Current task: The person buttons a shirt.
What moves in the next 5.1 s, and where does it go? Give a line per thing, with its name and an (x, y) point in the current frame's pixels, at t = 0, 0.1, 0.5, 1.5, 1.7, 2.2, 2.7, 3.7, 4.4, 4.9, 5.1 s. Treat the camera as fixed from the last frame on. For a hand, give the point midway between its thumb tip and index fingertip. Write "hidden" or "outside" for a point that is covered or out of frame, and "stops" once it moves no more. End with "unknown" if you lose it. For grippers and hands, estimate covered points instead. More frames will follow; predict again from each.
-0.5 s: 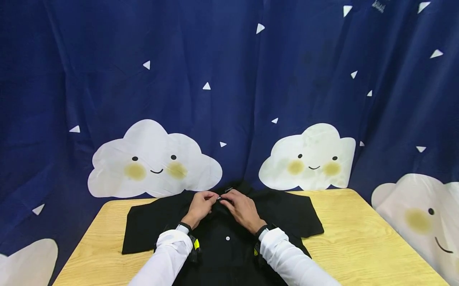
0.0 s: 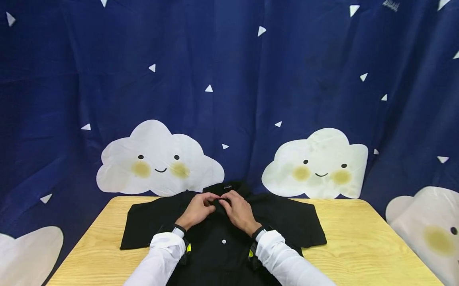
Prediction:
left hand: (219, 203) (220, 203) (222, 198) (221, 198) (220, 196) (221, 198) (222, 195) (220, 191) (221, 185) stops
right hand: (222, 200) (223, 200) (224, 198) (221, 198) (221, 197) (222, 197) stops

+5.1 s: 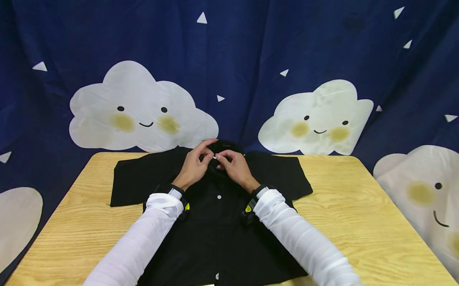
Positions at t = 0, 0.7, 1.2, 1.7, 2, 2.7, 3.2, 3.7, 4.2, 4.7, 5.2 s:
left hand: (217, 148) (214, 155) (215, 156) (217, 155) (215, 159) (217, 153) (211, 159) (213, 166) (214, 171) (222, 174) (220, 172)
right hand: (219, 157) (218, 155) (218, 155) (219, 154) (218, 157) (220, 151) (229, 161) (220, 175) (225, 173) (227, 171) (222, 168)

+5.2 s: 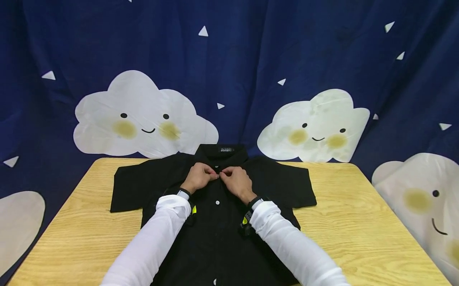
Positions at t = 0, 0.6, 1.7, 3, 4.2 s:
left hand: (219, 177) (218, 176) (215, 168) (220, 174) (213, 190)
right hand: (222, 173) (219, 176) (223, 174) (224, 171) (231, 192)

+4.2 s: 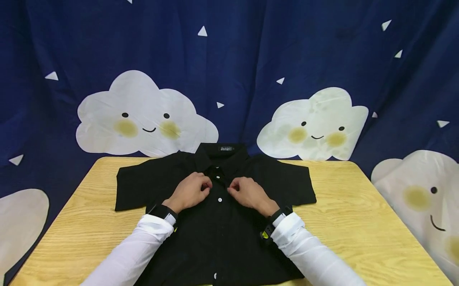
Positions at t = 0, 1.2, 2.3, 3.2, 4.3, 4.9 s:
left hand: (213, 188) (222, 197) (220, 194) (222, 193) (223, 183) (222, 193)
right hand: (230, 190) (232, 199) (224, 194) (226, 193) (222, 192) (222, 194)

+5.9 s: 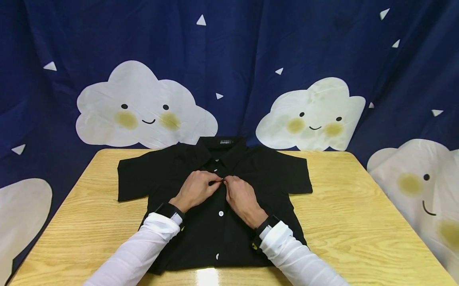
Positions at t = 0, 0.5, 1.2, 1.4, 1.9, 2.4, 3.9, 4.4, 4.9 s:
left hand: (223, 182) (221, 182) (219, 189) (222, 209) (222, 222) (222, 209) (221, 202) (226, 200) (225, 208)
right hand: (228, 183) (225, 183) (232, 187) (236, 204) (232, 221) (228, 208) (224, 212) (226, 212) (227, 209)

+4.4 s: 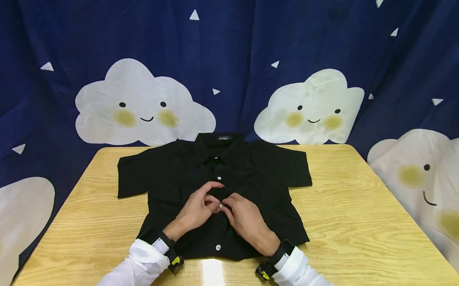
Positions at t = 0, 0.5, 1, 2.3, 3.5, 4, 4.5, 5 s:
left hand: (224, 195) (222, 203) (220, 203) (223, 200) (225, 204) (221, 199) stops
right hand: (224, 207) (225, 204) (227, 204) (227, 203) (225, 202) (227, 198) stops

